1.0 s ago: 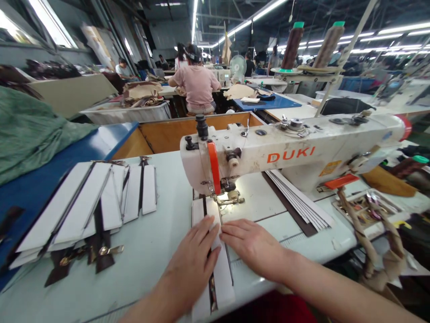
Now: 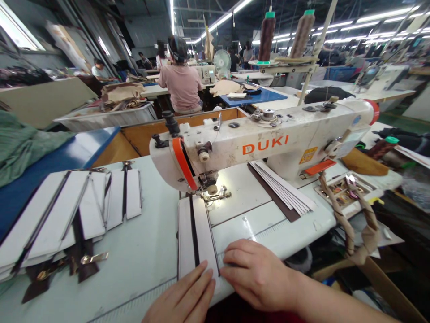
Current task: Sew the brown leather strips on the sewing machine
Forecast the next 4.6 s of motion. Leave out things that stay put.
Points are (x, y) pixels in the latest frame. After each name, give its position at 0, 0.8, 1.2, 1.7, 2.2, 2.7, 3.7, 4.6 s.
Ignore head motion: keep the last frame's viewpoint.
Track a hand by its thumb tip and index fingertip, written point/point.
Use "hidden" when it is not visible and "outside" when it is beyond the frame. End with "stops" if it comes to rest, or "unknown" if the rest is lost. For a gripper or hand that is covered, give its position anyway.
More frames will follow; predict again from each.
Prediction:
zipper panel with two white-backed strips: (196, 239) (196, 241) (195, 242) (195, 243) (194, 233) (190, 205) (169, 224) (78, 213)
right hand: (232, 284)/(221, 279) (233, 282)/(220, 279) (228, 287)/(218, 286) (224, 290)/(223, 291) (220, 271)/(221, 273) (210, 227)/(213, 229) (198, 239)/(191, 239) (194, 263)/(180, 253)

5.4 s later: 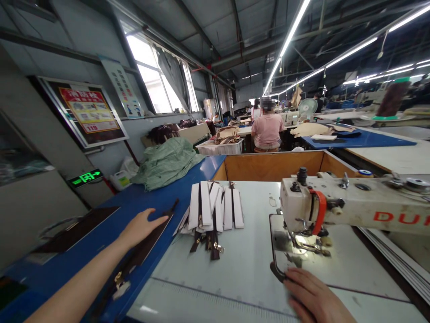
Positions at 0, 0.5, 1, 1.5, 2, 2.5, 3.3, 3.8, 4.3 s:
brown leather zipper panel: (144, 244) (167, 242) (199, 240) (278, 268) (280, 260) (281, 250) (280, 257) (284, 263) (276, 268)
brown leather strip with white backing: hidden hidden hidden hidden outside (427, 269) outside (254, 277) (275, 270)
right hand: (292, 300)/(282, 286) (294, 293)/(284, 286) (288, 306)/(275, 292) (272, 298)/(263, 262) (311, 289)/(299, 275) outside outside (300, 284)/(286, 257) (294, 304)/(275, 276)

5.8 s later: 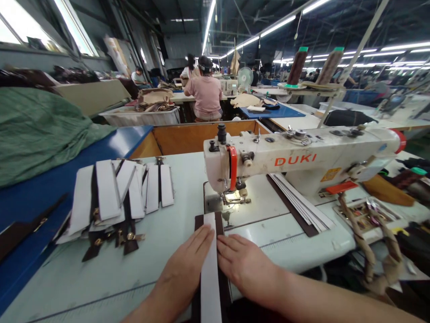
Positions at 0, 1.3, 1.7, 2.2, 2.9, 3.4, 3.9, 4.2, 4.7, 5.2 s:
brown leather zipper panel: (212, 265) (215, 255) (213, 250) (213, 247) (213, 250) (210, 262) (209, 265) (213, 254) (219, 246) (219, 245)
brown leather strip with white backing: (210, 265) (221, 246) (221, 242) (221, 241) (221, 242) (221, 251) (220, 255) (224, 244) (229, 235) (230, 234)
left hand: (201, 254)/(216, 234) (210, 242)/(224, 225) (209, 242)/(222, 225) (210, 242)/(224, 224) (208, 242)/(223, 226) (206, 237)/(223, 226) (216, 238)/(225, 228) (220, 228)/(226, 218) (224, 217)/(230, 208) (224, 215)/(230, 208)
right hand: (218, 268)/(215, 257) (220, 280)/(217, 266) (217, 275)/(217, 264) (216, 275)/(217, 264) (217, 274)/(217, 263) (226, 256)/(226, 258) (223, 256)/(228, 259) (225, 244)/(230, 247) (228, 230)/(231, 234) (227, 229)/(231, 232)

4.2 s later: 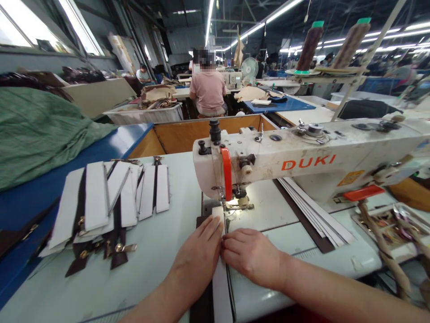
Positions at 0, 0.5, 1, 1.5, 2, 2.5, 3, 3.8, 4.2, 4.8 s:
brown leather zipper panel: (209, 272) (216, 262) (216, 262) (214, 254) (215, 251) (215, 250) (214, 257) (213, 259) (211, 278) (211, 263)
brown leather strip with white backing: (220, 265) (225, 256) (226, 256) (228, 253) (227, 248) (227, 248) (226, 254) (224, 251) (223, 275) (220, 261)
left hand: (217, 240)/(225, 227) (222, 227)/(230, 216) (223, 225)/(230, 216) (225, 262)/(233, 239) (219, 321)/(238, 310) (218, 319)/(238, 302) (217, 232)/(230, 219) (217, 228)/(227, 214) (217, 246)/(229, 228) (211, 250)/(224, 230)
right hand: (222, 259)/(229, 262) (226, 242)/(231, 246) (225, 241)/(231, 244) (243, 266)/(233, 254) (256, 304)/(242, 294) (254, 300)/(241, 293) (240, 288)/(238, 277) (223, 248)/(223, 244) (222, 273)/(221, 265) (218, 279)/(218, 263)

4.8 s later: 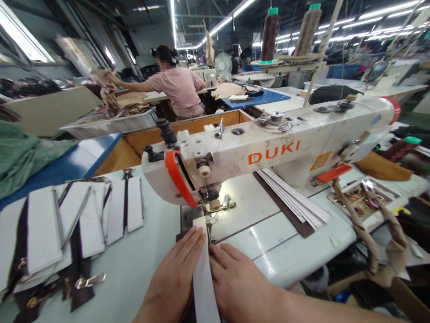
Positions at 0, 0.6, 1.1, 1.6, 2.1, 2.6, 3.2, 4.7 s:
brown leather zipper panel: (193, 278) (193, 276) (194, 280) (195, 288) (194, 297) (195, 282) (196, 271) (195, 260)
brown leather strip with white backing: (203, 274) (203, 272) (205, 273) (208, 280) (207, 289) (208, 274) (207, 266) (208, 255)
left hand: (191, 264)/(205, 239) (190, 262)/(208, 237) (191, 262)/(208, 239) (189, 262)/(208, 241) (194, 258)/(208, 239) (198, 240)/(209, 229) (196, 239)/(208, 225) outside/(222, 317)
right hand: (201, 294)/(201, 276) (200, 292)/(201, 276) (204, 288)/(199, 277) (209, 276)/(204, 269) (204, 266)/(204, 267) (204, 249)/(210, 252) (202, 246)/(211, 249) (239, 307)/(226, 305)

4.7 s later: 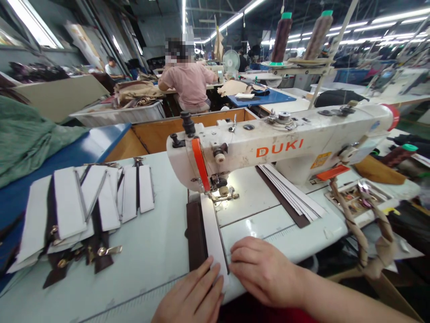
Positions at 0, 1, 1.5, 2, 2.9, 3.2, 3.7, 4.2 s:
brown leather zipper panel: (202, 238) (202, 237) (202, 239) (200, 240) (200, 233) (197, 215) (199, 200) (197, 195)
brown leather strip with white backing: (213, 235) (214, 236) (214, 237) (213, 236) (212, 232) (208, 214) (208, 198) (208, 197)
right hand: (240, 277)/(228, 275) (241, 282)/(232, 278) (241, 286)/(231, 280) (238, 285)/(226, 282) (231, 272)/(228, 274) (223, 244)/(224, 246) (216, 212)/(216, 215) (217, 212)/(217, 215)

